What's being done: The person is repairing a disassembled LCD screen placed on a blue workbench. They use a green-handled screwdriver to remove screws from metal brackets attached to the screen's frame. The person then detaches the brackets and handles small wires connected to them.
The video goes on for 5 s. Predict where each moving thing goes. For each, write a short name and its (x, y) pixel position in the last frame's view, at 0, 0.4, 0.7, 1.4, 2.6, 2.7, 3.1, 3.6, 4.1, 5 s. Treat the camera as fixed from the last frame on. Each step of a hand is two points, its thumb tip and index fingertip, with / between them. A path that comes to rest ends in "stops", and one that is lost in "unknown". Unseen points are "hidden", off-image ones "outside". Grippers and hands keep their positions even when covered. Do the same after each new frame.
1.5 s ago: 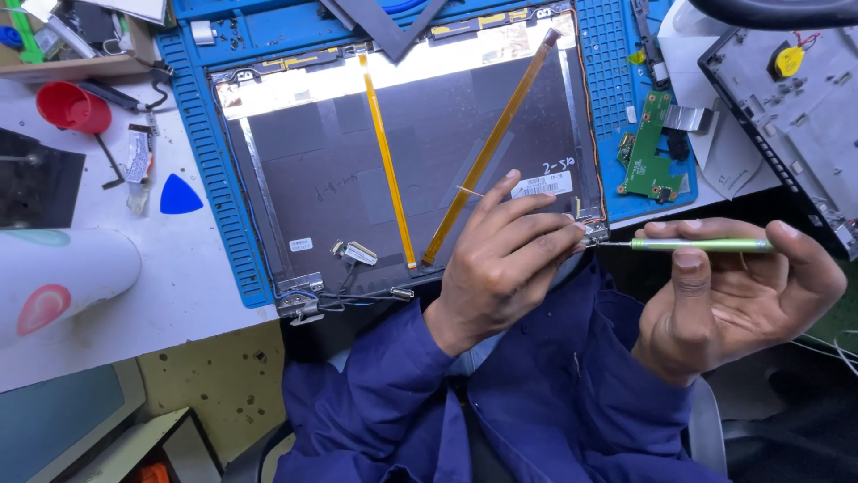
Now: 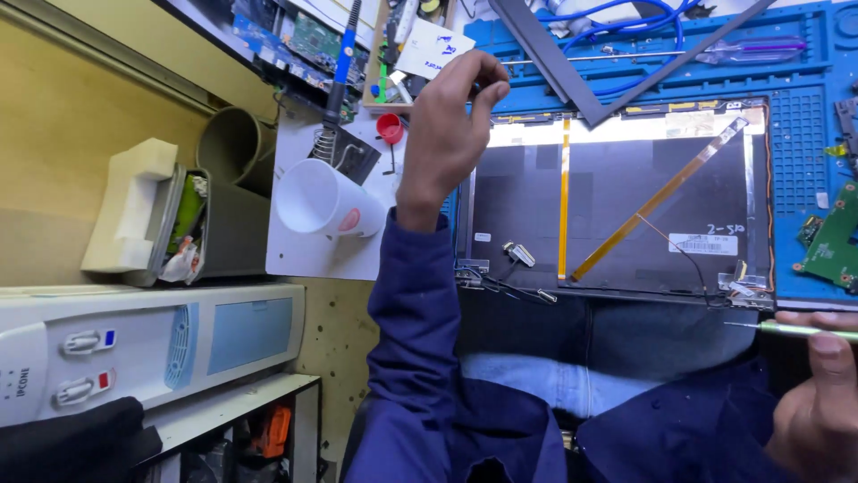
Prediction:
green-handled screwdriver: (802, 330) (818, 334) (837, 342) (820, 361) (775, 363) (781, 384) (801, 373) (792, 377) (817, 357) (844, 294)
metal hinge bracket: (748, 294) (748, 294) (748, 294) (748, 294) (741, 313) (743, 317) (746, 307) (745, 313) (759, 302) (770, 275)
left hand: (502, 88)/(503, 91) (507, 71)/(508, 75) (500, 69)/(516, 53) (730, 303)/(741, 279) (710, 272)/(717, 276) (714, 271)/(719, 274) (720, 270)/(721, 274) (714, 269)/(717, 274) (720, 271)/(744, 264) (725, 307)/(726, 275)
right hand: (827, 326)/(820, 318) (847, 327)/(825, 328) (849, 337)/outside (770, 331)/(788, 313) (753, 320)/(757, 334) (764, 327)/(757, 342) (769, 316)/(756, 326) (769, 325)/(759, 328) (784, 318)/(785, 322) (794, 265)/(798, 269)

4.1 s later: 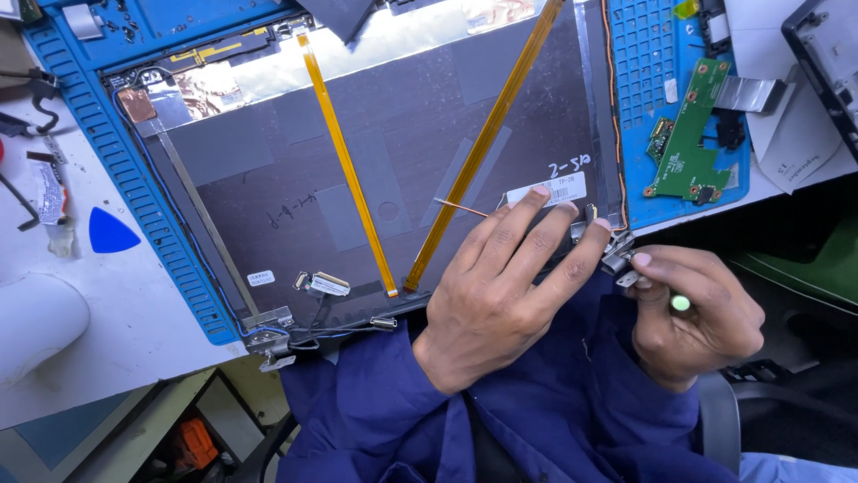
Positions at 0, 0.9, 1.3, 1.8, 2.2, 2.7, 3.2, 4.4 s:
green-handled screwdriver: (680, 303) (703, 219) (703, 253) (662, 318) (658, 318) (659, 324) (657, 325) (648, 320)
metal hinge bracket: (619, 258) (625, 218) (629, 235) (610, 262) (615, 266) stops
left hand: (575, 251)/(601, 226) (584, 268)/(580, 236) (586, 280)/(580, 236) (576, 241)/(589, 228) (583, 226)/(597, 220) (586, 223)/(598, 214) (585, 223)/(598, 213) (579, 220)/(581, 236)
right hand: (644, 260)/(643, 258) (650, 192)/(651, 185) (647, 230)/(665, 206) (628, 254)/(629, 281) (630, 263)/(623, 279) (632, 259)/(623, 282) (632, 255)/(623, 284) (617, 274)/(625, 280)

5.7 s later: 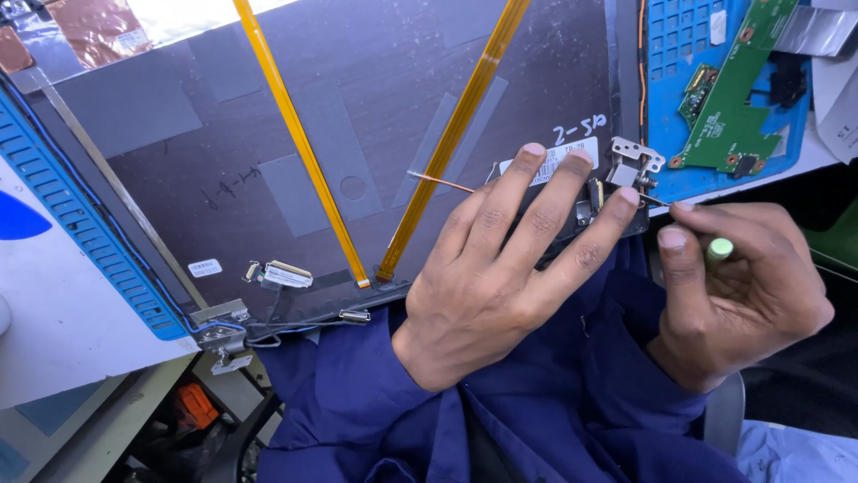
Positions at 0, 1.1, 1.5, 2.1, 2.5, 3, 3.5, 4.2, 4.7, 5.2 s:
green-handled screwdriver: (720, 250) (745, 307) (741, 305) (688, 262) (724, 295) (682, 326) (682, 319) (725, 269) (633, 272) (564, 274)
grey laptop screen back cover with orange ribbons: (342, 131) (342, 131) (342, 131) (342, 131) (377, 175) (379, 171) (370, 169) (403, 107) stops
metal hinge bracket: (223, 345) (223, 345) (223, 345) (223, 345) (223, 345) (223, 345) (223, 345) (223, 345) (223, 345) (230, 361)
left hand: (589, 218)/(630, 189) (592, 242)/(643, 229) (598, 238)/(628, 220) (595, 229)/(607, 229) (701, 339)/(699, 323) (806, 448)/(765, 366) (789, 432)/(748, 361) (628, 347)/(652, 306) (152, 417)/(148, 385) (243, 373)/(196, 359)
right hand: (671, 212)/(684, 203) (714, 275)/(711, 267) (713, 275)/(708, 267) (656, 247)/(649, 235) (678, 285)/(693, 251) (644, 318)/(645, 298) (657, 325)/(652, 290) (691, 253)/(700, 232) (648, 206)/(640, 222) (585, 282)/(567, 283)

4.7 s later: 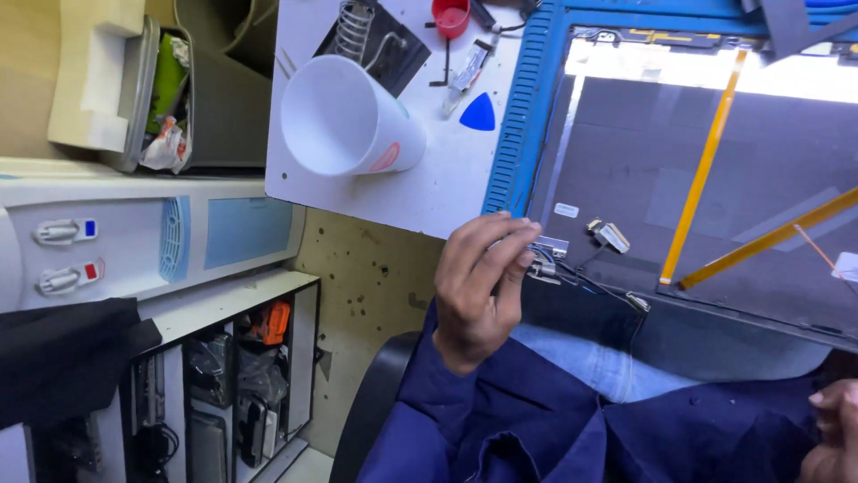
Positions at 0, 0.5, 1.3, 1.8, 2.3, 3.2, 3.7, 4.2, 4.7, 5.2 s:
green-handled screwdriver: (856, 413) (761, 382) (632, 301) (676, 316) (744, 354) (618, 319) (684, 272) (729, 250) (715, 326) (757, 324)
metal hinge bracket: (543, 266) (536, 262) (520, 253) (521, 210) (556, 186) (547, 191) stops
thin blue and black wires: (590, 286) (590, 286) (590, 286) (590, 286) (590, 286) (579, 274) (610, 225) (611, 166) (627, 217) (616, 213)
black display cable with silver connector: (610, 237) (610, 237) (610, 237) (610, 237) (610, 237) (610, 237) (586, 175) (574, 138) stops
left hand: (530, 253)/(541, 234) (541, 275)/(524, 247) (517, 252)/(517, 246) (519, 218)/(509, 203) (537, 189)/(542, 189) (545, 244)/(545, 241) (520, 237)/(543, 246) (525, 191)/(529, 190) (529, 219)/(516, 198) (523, 215)/(520, 209)
right hand: (841, 394)/(823, 407) (790, 399)/(761, 395) (596, 281)/(603, 273) (640, 285)/(651, 274) (714, 326)/(716, 311) (601, 292)/(605, 278) (648, 240)/(663, 213) (673, 225)/(716, 181) (680, 289)/(691, 269) (718, 293)/(727, 274)

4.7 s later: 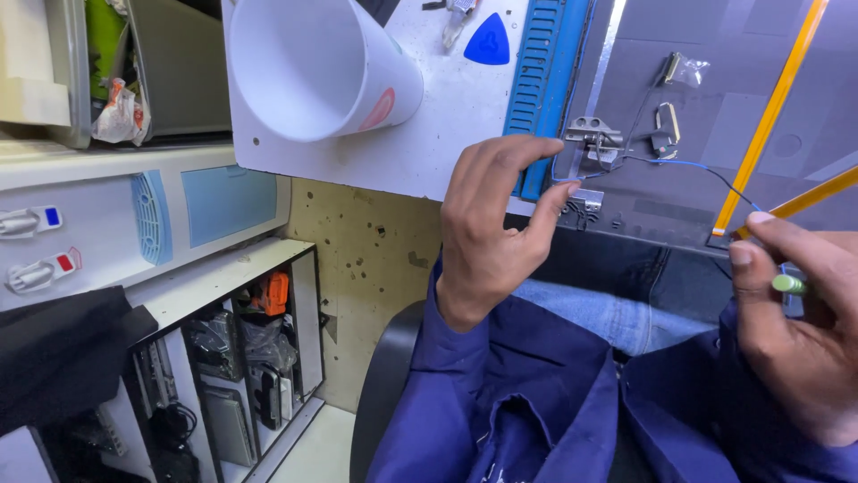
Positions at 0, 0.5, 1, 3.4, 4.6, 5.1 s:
green-handled screwdriver: (787, 284) (828, 276) (835, 343) outside hidden hidden
metal hinge bracket: (594, 141) (594, 141) (594, 141) (595, 136) (606, 143) (620, 161)
thin blue and black wires: (684, 164) (676, 162) (691, 162) (659, 219) (613, 151) (623, 175)
left hand: (571, 178)/(557, 153) (564, 173)/(563, 166) (582, 188)/(561, 170) (599, 148)/(586, 147) (599, 143)/(590, 131) (618, 156)/(620, 133)
right hand: (745, 245)/(761, 221) (783, 244)/(794, 222) (777, 369)/(743, 327) (803, 222)/(806, 197) (633, 160)/(640, 156) (632, 180)/(629, 178)

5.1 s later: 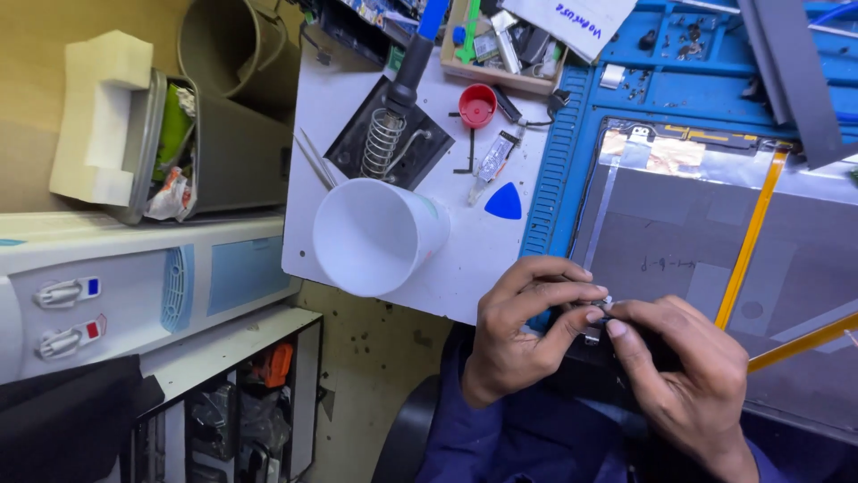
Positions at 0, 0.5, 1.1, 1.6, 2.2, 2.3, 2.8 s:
metal hinge bracket: (602, 305) (598, 296) (586, 284) (585, 291) (574, 297) stops
thin blue and black wires: (603, 319) (599, 315) (593, 311) (580, 323) (549, 327) (548, 330) (488, 317)
left hand: (599, 304)/(600, 287) (603, 306)/(600, 296) (577, 296)/(573, 293) (557, 299)/(553, 294) (530, 316)/(526, 313) (522, 326)/(531, 322) (492, 318)/(488, 305)
right hand: (613, 320)/(611, 316) (613, 317)/(609, 317) (611, 314)/(610, 316) (605, 330)/(609, 322) (573, 336)/(604, 314) (563, 341)/(597, 329) (523, 342)/(509, 280)

